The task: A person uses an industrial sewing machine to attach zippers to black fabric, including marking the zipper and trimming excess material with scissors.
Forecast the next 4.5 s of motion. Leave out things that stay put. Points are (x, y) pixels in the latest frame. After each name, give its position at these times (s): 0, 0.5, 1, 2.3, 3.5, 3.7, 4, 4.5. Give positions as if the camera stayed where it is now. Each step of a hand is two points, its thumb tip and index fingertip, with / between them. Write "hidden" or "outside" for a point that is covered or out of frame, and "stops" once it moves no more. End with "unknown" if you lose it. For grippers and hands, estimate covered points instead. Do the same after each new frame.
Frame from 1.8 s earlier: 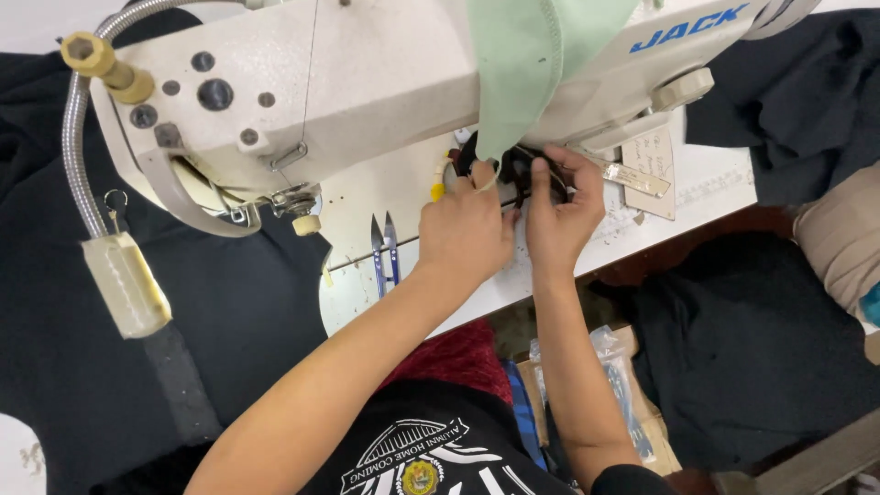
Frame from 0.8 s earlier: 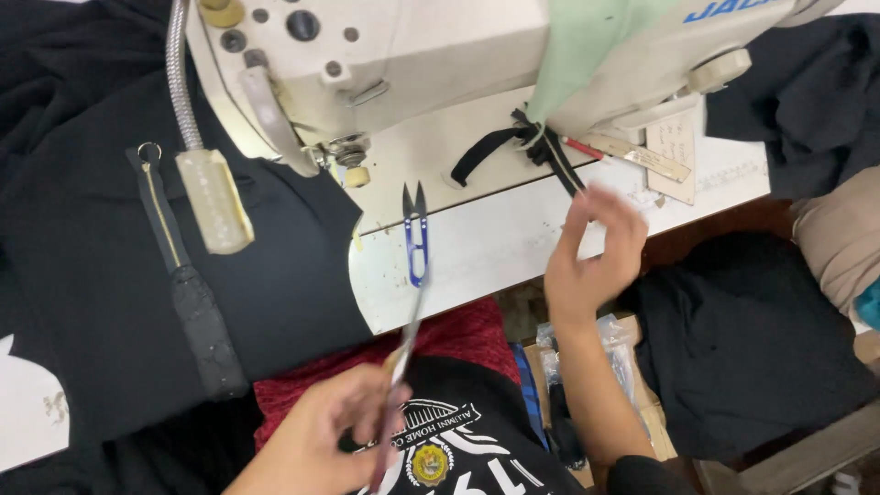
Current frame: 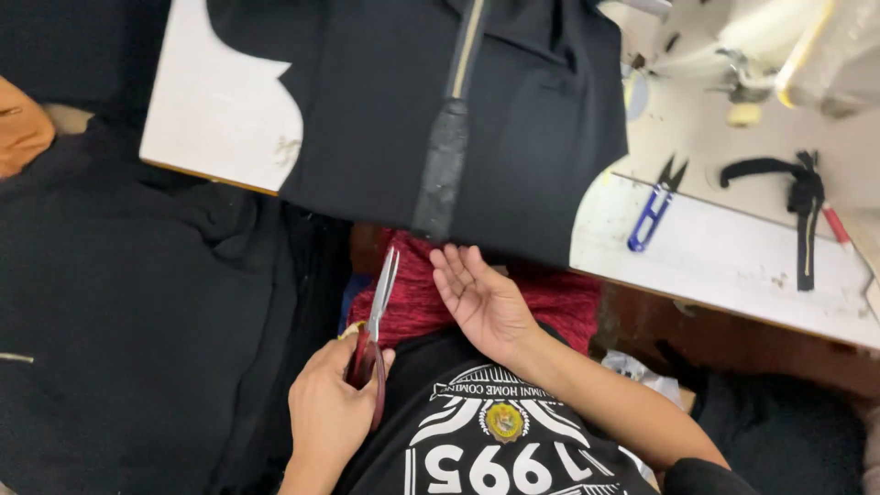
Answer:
large scissors with maroon and yellow handles: (371, 334) (368, 299) (429, 282) (383, 263) (405, 306) (403, 310) (409, 292) (409, 286)
left hand: (387, 354)/(369, 335) (400, 316)/(377, 299) (414, 264)/(403, 250) (407, 293)/(373, 261) (417, 328)/(403, 307) (416, 329)/(402, 309) (427, 314)/(411, 297) (428, 306)/(414, 313)
right hand: (469, 249)/(456, 252) (442, 273)/(445, 269) (443, 230)/(441, 223) (437, 205)/(447, 191) (425, 231)/(423, 181) (423, 231)/(422, 179) (420, 236)/(417, 176) (415, 239)/(413, 174)

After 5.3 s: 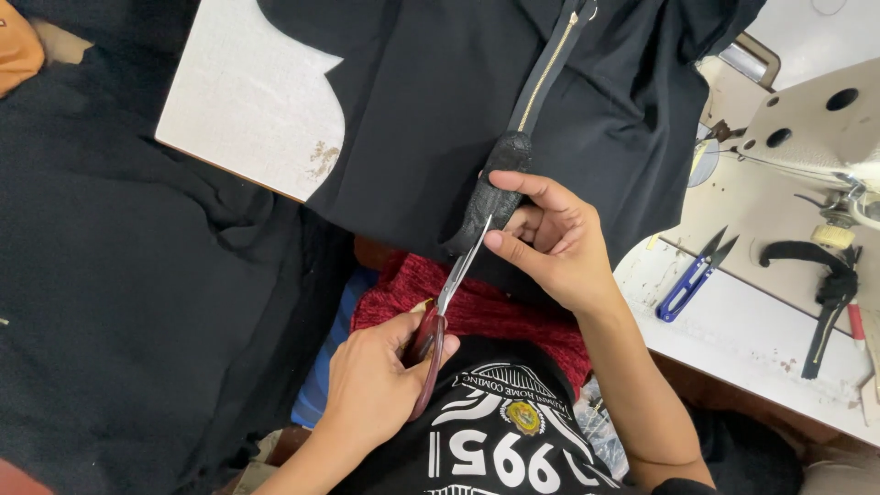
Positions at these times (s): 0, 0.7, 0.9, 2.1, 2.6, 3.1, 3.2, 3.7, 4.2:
large scissors with maroon and yellow handles: (436, 315) (439, 310) (441, 305) (448, 303) (451, 300) (447, 303) (449, 300) (453, 295) (453, 290)
left hand: (453, 341)/(435, 345) (453, 336)/(432, 307) (456, 330)/(431, 291) (463, 333)/(442, 306) (467, 330)/(444, 307) (462, 332)/(440, 304) (464, 329)/(439, 297) (468, 326)/(445, 297) (473, 320)/(449, 301)
right hand: (486, 238)/(494, 180) (482, 239)/(493, 180) (479, 241)/(494, 179) (494, 240)/(492, 197) (491, 241)/(519, 151) (491, 239)/(501, 171) (490, 239)/(501, 171) (486, 244)/(522, 148) (485, 249)/(534, 141)

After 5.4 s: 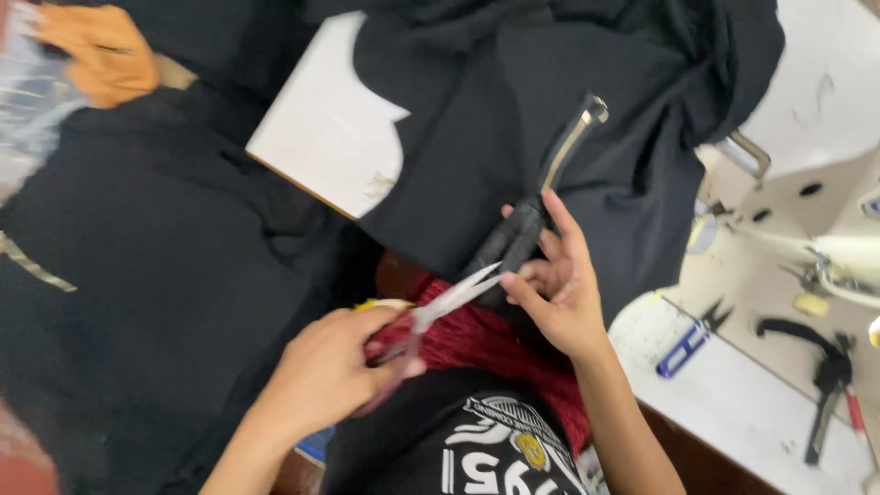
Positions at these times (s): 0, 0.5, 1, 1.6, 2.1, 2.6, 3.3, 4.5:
large scissors with maroon and yellow handles: (413, 323) (146, 337) (184, 291) stops
blue thread snips: (692, 340) (692, 340) (692, 340) (719, 325) (613, 275) (505, 225) (510, 231) (598, 227)
black garment with zipper: (550, 158) (558, 90) (559, 84) (580, 106) (576, 101) (559, 106) (557, 100) (683, 82)
left hand: (409, 356)/(401, 319) (237, 302)/(218, 287) (501, 239)/(520, 220) (728, 370)/(712, 339) (730, 333)/(755, 314) (521, 233)/(514, 218) (543, 230)/(541, 223) (666, 226)/(649, 231)
right hand: (505, 281)/(549, 197) (521, 263)/(537, 204) (550, 243)/(561, 186) (527, 218)/(525, 199) (532, 216)/(528, 200) (525, 212)/(530, 199) (527, 209)/(539, 186) (668, 215)/(687, 212)

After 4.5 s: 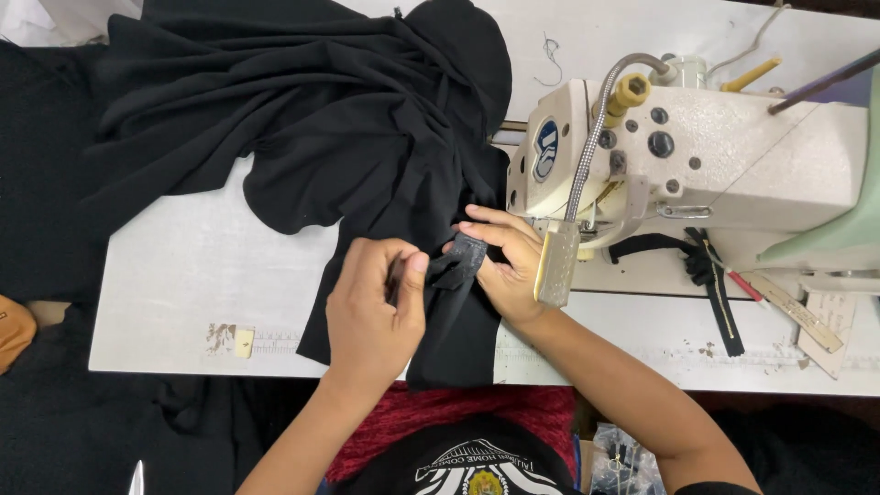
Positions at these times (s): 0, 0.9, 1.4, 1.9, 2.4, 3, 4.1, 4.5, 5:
blue thread snips: (393, 282) (436, 291) (441, 301) (430, 302) (428, 301) (426, 304) (436, 302) (437, 302) (429, 308)
left hand: (427, 260)/(421, 270) (453, 299)/(432, 272) (462, 299)/(442, 286) (455, 300)/(437, 285) (452, 296)/(441, 287) (449, 296)/(440, 292) (463, 297)/(448, 287) (463, 295)/(453, 290) (454, 294)/(451, 286)

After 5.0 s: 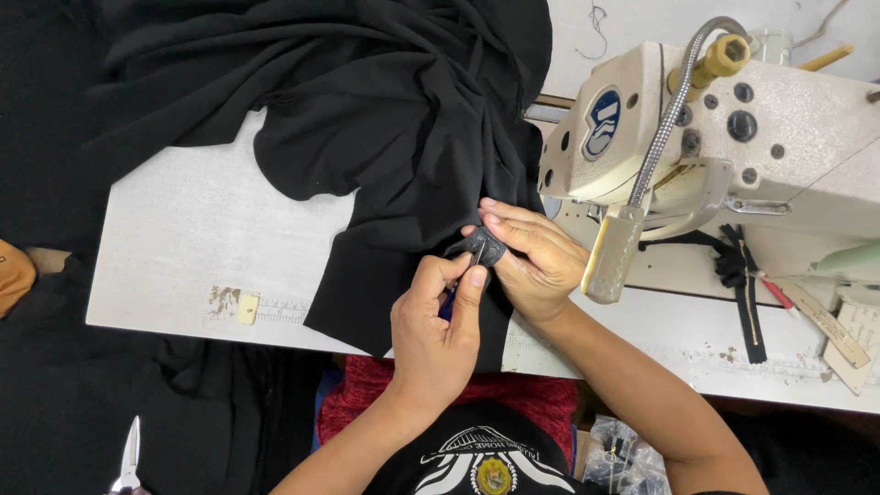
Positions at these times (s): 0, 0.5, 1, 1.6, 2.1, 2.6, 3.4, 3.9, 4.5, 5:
blue thread snips: (454, 290) (442, 291) (440, 292) (440, 283) (432, 281) (428, 281) (461, 296) (436, 295) (418, 280) (423, 279)
left hand: (478, 276)/(474, 268) (472, 281)/(454, 270) (474, 281)/(455, 268) (471, 273)/(459, 265) (460, 277)/(445, 265) (455, 276)/(439, 264) (438, 286)/(477, 252) (458, 287)/(433, 279) (451, 273)/(419, 248) (456, 273)/(430, 243)
right hand: (475, 231)/(488, 223) (467, 234)/(479, 226) (465, 238)/(477, 229) (461, 241)/(473, 231) (455, 234)/(467, 223) (458, 232)/(468, 219) (461, 243)/(470, 227) stops

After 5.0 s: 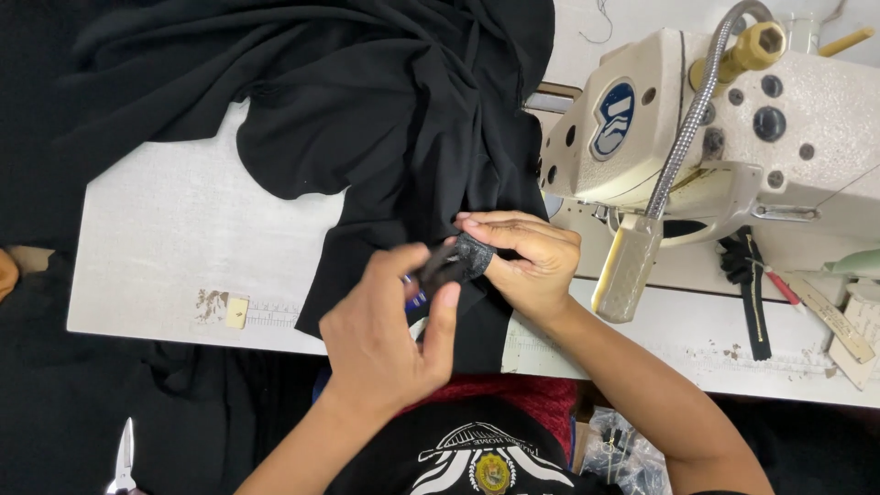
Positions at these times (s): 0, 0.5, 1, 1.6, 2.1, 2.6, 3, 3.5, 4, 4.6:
blue thread snips: (418, 286) (428, 299) (429, 299) (432, 302) (432, 294) (430, 294) (429, 294) (432, 288) (431, 282) (429, 282)
left hand: (453, 280)/(425, 248) (454, 294)/(433, 279) (458, 297)/(442, 276) (462, 300)/(444, 279) (458, 287)/(445, 280) (457, 285)/(443, 283) (456, 285)/(446, 280) (459, 279)/(447, 272) (457, 269)/(449, 266) (454, 270)/(449, 264)
right hand: (455, 243)/(467, 231) (459, 244)/(469, 231) (458, 254)/(470, 235) (451, 257)/(467, 235) (452, 261)/(465, 238) (452, 261)/(462, 239) (452, 259)/(462, 238) (448, 247)/(457, 233) stops

